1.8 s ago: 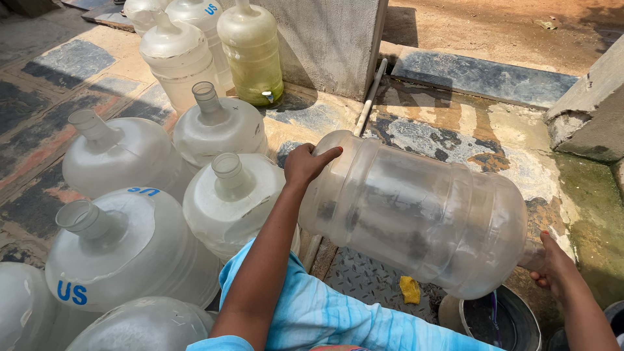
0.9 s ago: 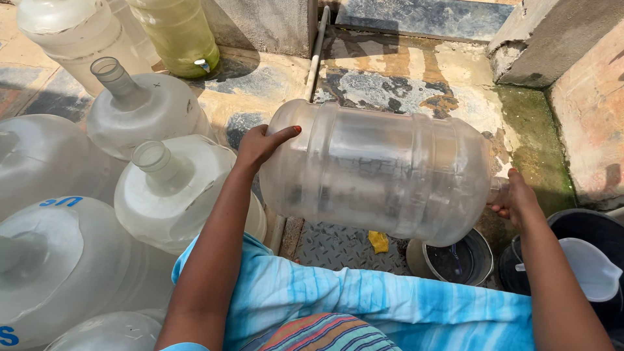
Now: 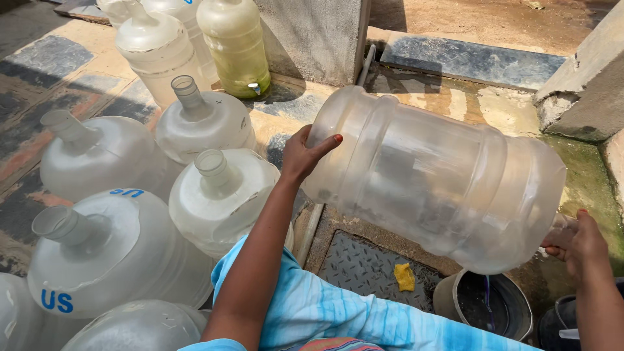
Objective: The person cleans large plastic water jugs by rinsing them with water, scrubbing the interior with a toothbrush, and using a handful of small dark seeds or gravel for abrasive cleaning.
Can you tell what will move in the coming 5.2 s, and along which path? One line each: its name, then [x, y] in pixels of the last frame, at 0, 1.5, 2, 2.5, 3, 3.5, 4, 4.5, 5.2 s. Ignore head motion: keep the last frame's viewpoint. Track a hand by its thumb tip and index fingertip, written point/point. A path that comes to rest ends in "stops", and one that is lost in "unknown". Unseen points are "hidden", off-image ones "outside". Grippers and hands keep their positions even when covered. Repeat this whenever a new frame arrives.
large clear plastic water jug: [434, 180] [417, 195] [414, 196] [412, 196] [409, 197] [406, 198] [404, 182] [417, 194] [429, 188]
left hand: [339, 141]/[326, 134] [333, 142]/[316, 140] [331, 141]/[316, 144] [328, 141]/[314, 144] [328, 143]/[311, 148] [332, 144]/[309, 146] [328, 142]/[310, 140] [351, 149]/[336, 146] [348, 149]/[330, 139]
right hand: [581, 212]/[552, 222] [555, 214]/[536, 229] [550, 212]/[534, 226] [545, 217]/[529, 232] [543, 216]/[529, 229] [544, 217]/[524, 234] [566, 210]/[539, 218] [578, 224]/[549, 237] [577, 221]/[554, 225]

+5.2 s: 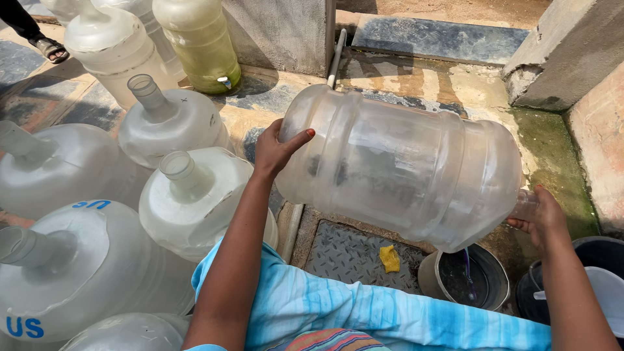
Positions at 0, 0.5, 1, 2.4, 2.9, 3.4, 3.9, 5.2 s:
large clear plastic water jug: [400, 168] [399, 174] [397, 181] [388, 191] [386, 188] [387, 190] [383, 189] [385, 161]
left hand: [312, 135]/[295, 126] [310, 137]/[290, 134] [309, 137]/[288, 139] [305, 139]/[280, 149] [302, 138]/[279, 147] [301, 138]/[279, 148] [302, 138]/[279, 148] [284, 124]/[273, 121]
right hand: [540, 187]/[520, 193] [526, 185]/[508, 198] [524, 192]/[512, 204] [510, 191]/[501, 208] [508, 190]/[501, 207] [506, 191]/[496, 213] [505, 191]/[498, 209] [531, 173]/[516, 181]

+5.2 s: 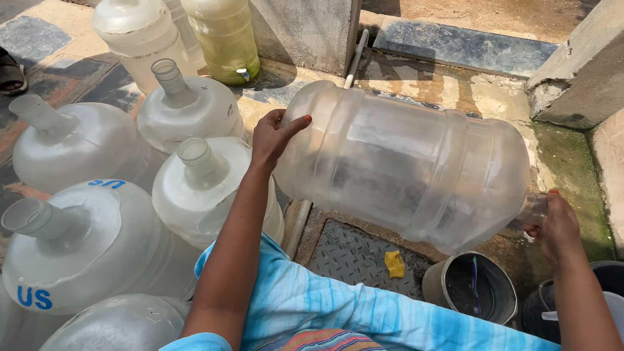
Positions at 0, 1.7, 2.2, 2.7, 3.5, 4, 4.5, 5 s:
large clear plastic water jug: [402, 166] hidden hidden hidden [613, 178] outside outside outside

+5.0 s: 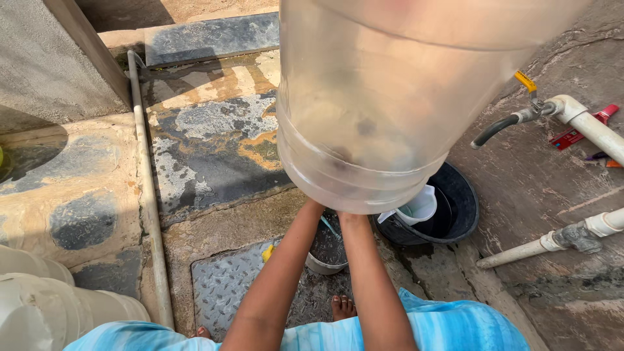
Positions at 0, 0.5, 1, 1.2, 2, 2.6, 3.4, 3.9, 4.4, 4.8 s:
large clear plastic water jug: [390, 88] [451, 123] [411, 111] [414, 110] [338, 125] [240, 146] [247, 194] [217, 190] [207, 198] [196, 207]
white plastic measuring mug: [416, 205] [416, 205] [416, 205] [416, 205] [416, 205] [416, 205] [412, 188] [399, 190] [404, 184] [395, 151]
left hand: [355, 162]/[353, 153] [371, 173]/[367, 165] [361, 185]/[357, 177] [362, 184]/[357, 175] [355, 182]/[347, 174] [343, 178]/[336, 169] [230, 154]/[266, 143] [198, 160]/[238, 151] [171, 162]/[228, 148] [206, 163]/[236, 161]
right hand: [353, 164]/[345, 154] [368, 186]/[359, 176] [355, 184]/[345, 174] [357, 185]/[347, 176] [357, 174]/[346, 166] [335, 207]/[333, 204] [394, 199]/[403, 193] [395, 181]/[406, 178] [399, 188]/[411, 181] [384, 154]/[396, 149]

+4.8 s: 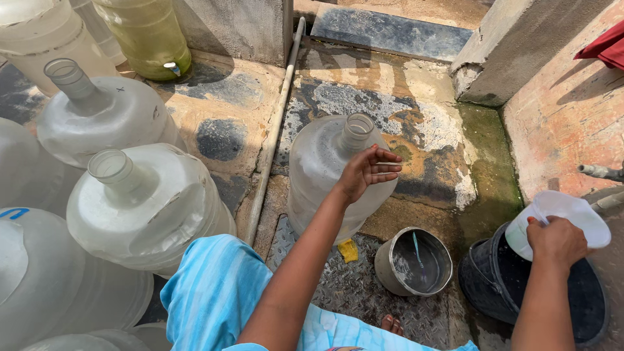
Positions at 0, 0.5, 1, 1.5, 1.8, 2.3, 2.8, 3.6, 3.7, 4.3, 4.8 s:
large clear plastic water jug: [338, 178] [342, 185] [337, 178] [337, 178] [336, 178] [345, 182] [342, 176] [339, 170] [336, 168] [362, 140] [363, 158]
white plastic measuring mug: [560, 224] [443, 111] [398, 87] [403, 81] [392, 84] [391, 80] [478, 158] [527, 265] stops
left hand: [368, 146]/[391, 155] [350, 152]/[336, 131] [347, 156]/[336, 133] [344, 158]/[337, 133] [340, 158]/[334, 133] [348, 158]/[337, 135] [308, 143]/[296, 136] [280, 170]/[285, 164] [276, 182]/[280, 180] [275, 189]/[289, 185] [270, 201]/[282, 191]
right hand: [529, 217]/[546, 219] [433, 141]/[444, 143] [411, 122]/[418, 126] [420, 115]/[423, 124] [409, 118]/[414, 125] [410, 121]/[417, 129] [466, 184]/[471, 182] [343, 132]/[378, 113] [339, 126]/[365, 116] [406, 85]/[437, 52] [410, 94]/[435, 65]

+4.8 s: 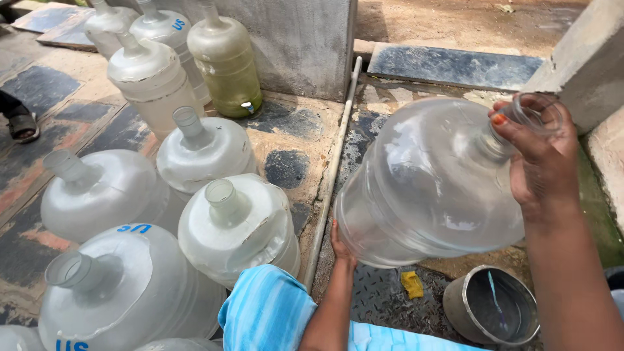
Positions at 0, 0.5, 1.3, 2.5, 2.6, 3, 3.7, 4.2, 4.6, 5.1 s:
large clear plastic water jug: [434, 182] [454, 177] [484, 154] [406, 187] [399, 203] [433, 136] [428, 135] [413, 194] [433, 149] [444, 200]
left hand: [333, 223]/[343, 214] [338, 215]/[347, 208] [346, 156]/[347, 148] [358, 139]/[329, 139] [355, 145]/[324, 150] [317, 114]/[322, 101] [315, 124]/[313, 108] [360, 145]/[333, 151] [291, 118]/[309, 108] [371, 161]/[370, 175]
right hand: [495, 123]/[519, 96] [543, 120]/[561, 97] outside [531, 227]/[502, 238] [526, 229]/[499, 244] [603, 197]/[577, 186] [589, 205]/[574, 190] [537, 234]/[527, 231] outside/[620, 192] [437, 132]/[450, 143]

